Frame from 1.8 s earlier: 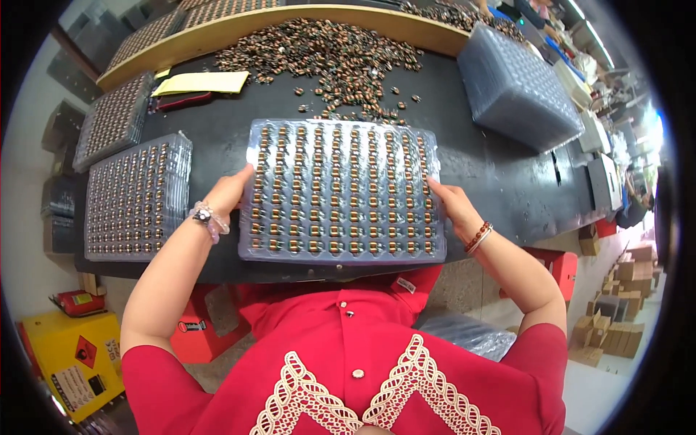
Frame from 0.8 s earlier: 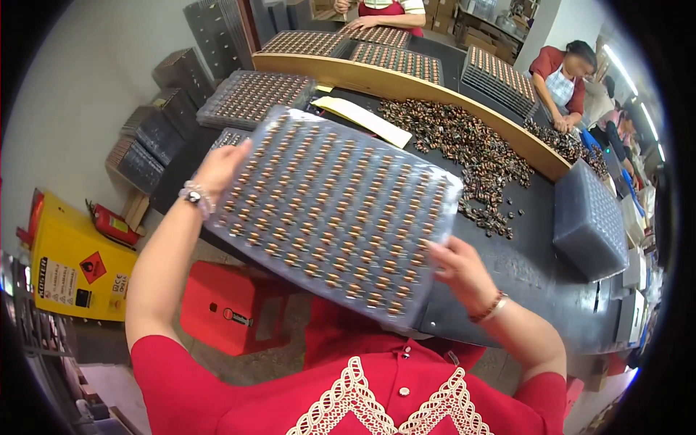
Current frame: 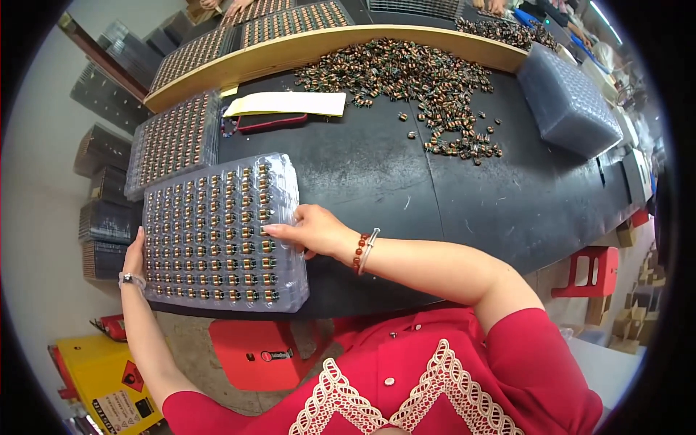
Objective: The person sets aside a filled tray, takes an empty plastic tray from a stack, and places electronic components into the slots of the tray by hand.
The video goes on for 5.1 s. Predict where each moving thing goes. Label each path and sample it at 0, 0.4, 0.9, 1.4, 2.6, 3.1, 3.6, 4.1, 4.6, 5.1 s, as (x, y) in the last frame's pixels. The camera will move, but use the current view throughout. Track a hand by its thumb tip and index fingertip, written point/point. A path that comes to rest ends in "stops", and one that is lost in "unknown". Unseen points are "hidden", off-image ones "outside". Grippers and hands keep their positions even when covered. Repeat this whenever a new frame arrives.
clear plastic slotted tray: hidden hidden (591, 94) (589, 94) (637, 113) (471, 240) (463, 229) stops
small copper coil: hidden hidden hidden hidden hidden hidden hidden (391, 149) (390, 186) (388, 187)
left hand: (141, 227)/(158, 235) (134, 209)/(123, 202) (440, 254)/(451, 230) (449, 239)/(455, 219) (478, 166)/(462, 127) (407, 232)/(377, 196) (404, 159)/(401, 147) (395, 146)/(391, 142) (398, 181)/(394, 177) (393, 126)/(387, 119)
right hand: (264, 230)/(291, 234) (320, 207)/(331, 225) (578, 111)/(579, 106) (576, 111)/(574, 112) unknown

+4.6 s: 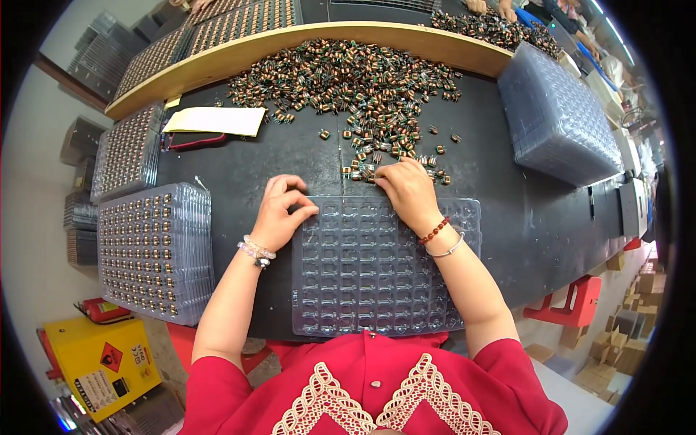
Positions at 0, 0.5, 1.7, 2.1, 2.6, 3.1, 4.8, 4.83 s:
small copper coil: (324, 135) (324, 138) hidden (328, 219) stops
small copper coil: hidden hidden hidden (340, 189) (366, 219) stops
small copper coil: hidden hidden (386, 190) (385, 219) stops
left hand: (311, 209)/(308, 203) (319, 143)/(312, 136) (357, 178)/(363, 165) (334, 188)/(340, 180) (355, 201)/(352, 191) (342, 199)/(343, 194) (293, 217)/(293, 210) (299, 216)/(299, 209)
right hand: (379, 180)/(382, 176) (400, 171)/(393, 162) (391, 192)/(391, 187) (383, 207)/(385, 201) (390, 185)/(386, 175) (393, 187)/(395, 178) (373, 227)/(379, 219) (381, 224)/(387, 217)

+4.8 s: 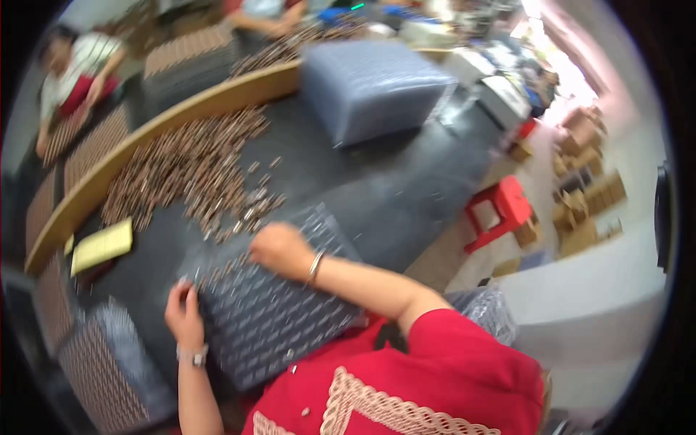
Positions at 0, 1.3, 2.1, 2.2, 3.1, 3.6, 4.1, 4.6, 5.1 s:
small copper coil: (185, 283) hidden hidden (208, 297) stops
small copper coil: hidden (247, 226) (272, 259) (272, 258) (278, 263) stops
small copper coil: hidden hidden hidden hidden hidden (266, 211) (257, 238) (257, 271) (260, 271)
small copper coil: hidden hidden hidden hidden hidden hidden (239, 236) (247, 277) (248, 277)
left hand: (194, 290)/(192, 285) (228, 240)/(227, 233) (194, 269)/(195, 256) (194, 273)/(194, 257) (222, 290)/(222, 287) (233, 246)/(231, 241) (237, 242)/(236, 234) (249, 284)/(249, 275) (249, 266)/(247, 263)
right hand: (256, 264)/(257, 256) (260, 230)/(252, 226) (270, 258)/(275, 254) (270, 259)/(276, 255) (284, 213)/(280, 200) (273, 217)/(270, 209) (262, 239)/(261, 232) (262, 270)/(266, 265) (269, 253)/(270, 243)

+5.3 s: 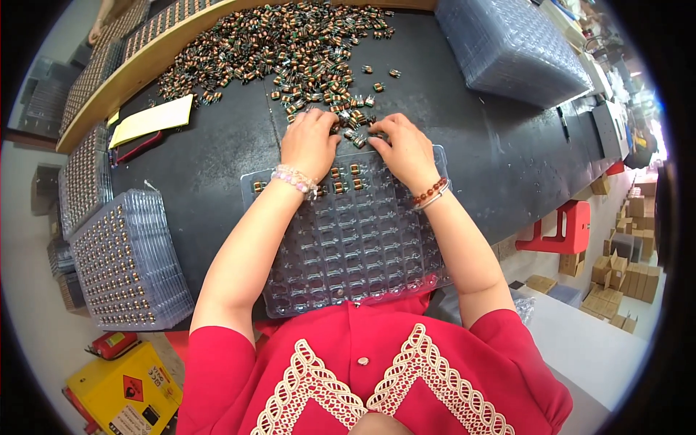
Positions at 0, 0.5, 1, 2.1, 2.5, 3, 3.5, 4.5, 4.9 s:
small copper coil: hidden (374, 128) (370, 138) (366, 201) stops
small copper coil: hidden hidden hidden (361, 135) (376, 134) (391, 135) (337, 187) (329, 205) (326, 208)
small copper coil: hidden hidden hidden hidden hidden hidden (306, 143) (306, 192) (306, 212)
left hand: (333, 132)/(329, 124) (299, 193)/(297, 190) (296, 118)/(292, 112) (344, 206)/(339, 194) (348, 211)/(345, 203) (359, 168)/(354, 163) (314, 150)/(308, 141) (323, 167)/(320, 161) (339, 139)/(340, 130)
right hand: (374, 137)/(376, 127) (377, 139)/(380, 133) (375, 145)/(373, 135) (357, 142)/(363, 129) (369, 143)/(372, 127) (393, 132)/(385, 122) (343, 191)/(339, 183) (332, 202)/(343, 198) (372, 122)/(373, 113)

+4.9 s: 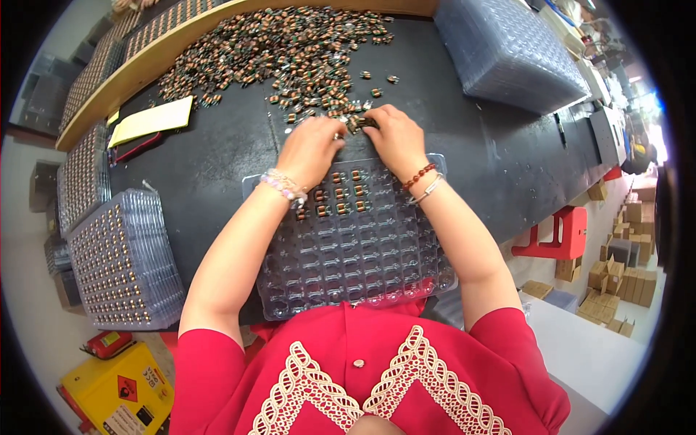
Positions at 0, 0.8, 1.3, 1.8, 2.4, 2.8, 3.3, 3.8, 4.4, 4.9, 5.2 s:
small copper coil: (367, 122) (282, 214) stops
small copper coil: (338, 135) (265, 218) stops
small copper coil: hidden hidden hidden (288, 115) (321, 180) (345, 220) stops
small copper coil: hidden hidden hidden (356, 117) (373, 147) (363, 218) stops
small copper coil: hidden hidden hidden hidden hidden hidden (302, 117) (308, 161) (324, 222) stops
small copper coil: hidden hidden hidden hidden hidden hidden hidden hidden (373, 124) (362, 154) (309, 222)
left hand: (336, 144)/(337, 134) (267, 222)/(265, 212) (267, 224)/(269, 222) (282, 122)/(287, 116) (318, 181)/(314, 176) (343, 221)/(339, 216) (300, 125)/(298, 117) (308, 165)/(306, 159) (326, 227)/(326, 222) (338, 140)/(347, 134) (322, 146)/(329, 139)
right hand: (369, 127)/(370, 117) (290, 220)/(289, 213) (319, 181)/(317, 173) (360, 127)/(359, 103) (373, 153)/(376, 143) (369, 223)/(366, 211) (370, 230)/(368, 223) (371, 189)/(374, 181) (375, 126)/(372, 119) (362, 163)/(362, 152) (314, 227)/(315, 218)

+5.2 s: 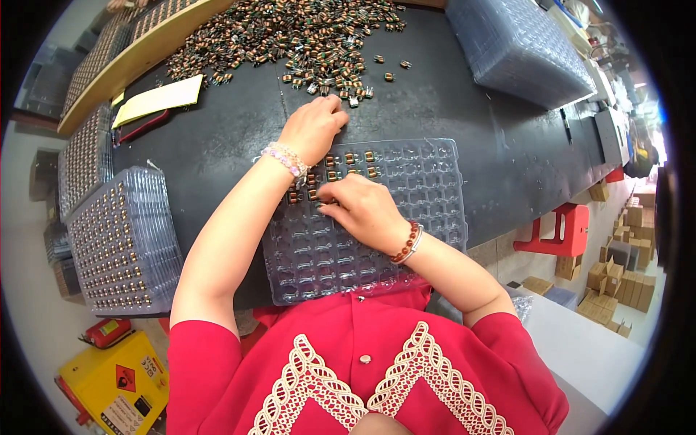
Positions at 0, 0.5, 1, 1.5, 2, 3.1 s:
small copper coil: hidden (287, 143) (294, 214) (296, 204) stops
small copper coil: hidden (314, 126) (314, 126) (321, 129) (277, 213) hidden
left hand: (334, 129)/(341, 122) (285, 141)/(287, 136) (291, 208)/(286, 206) (318, 131)/(318, 124) (275, 216)/(270, 204) (306, 145)/(309, 133)
right hand: (325, 209)/(326, 200) (352, 348)/(328, 347) outside (391, 398)/(360, 390) (372, 207)/(362, 173) (382, 103)/(376, 95)

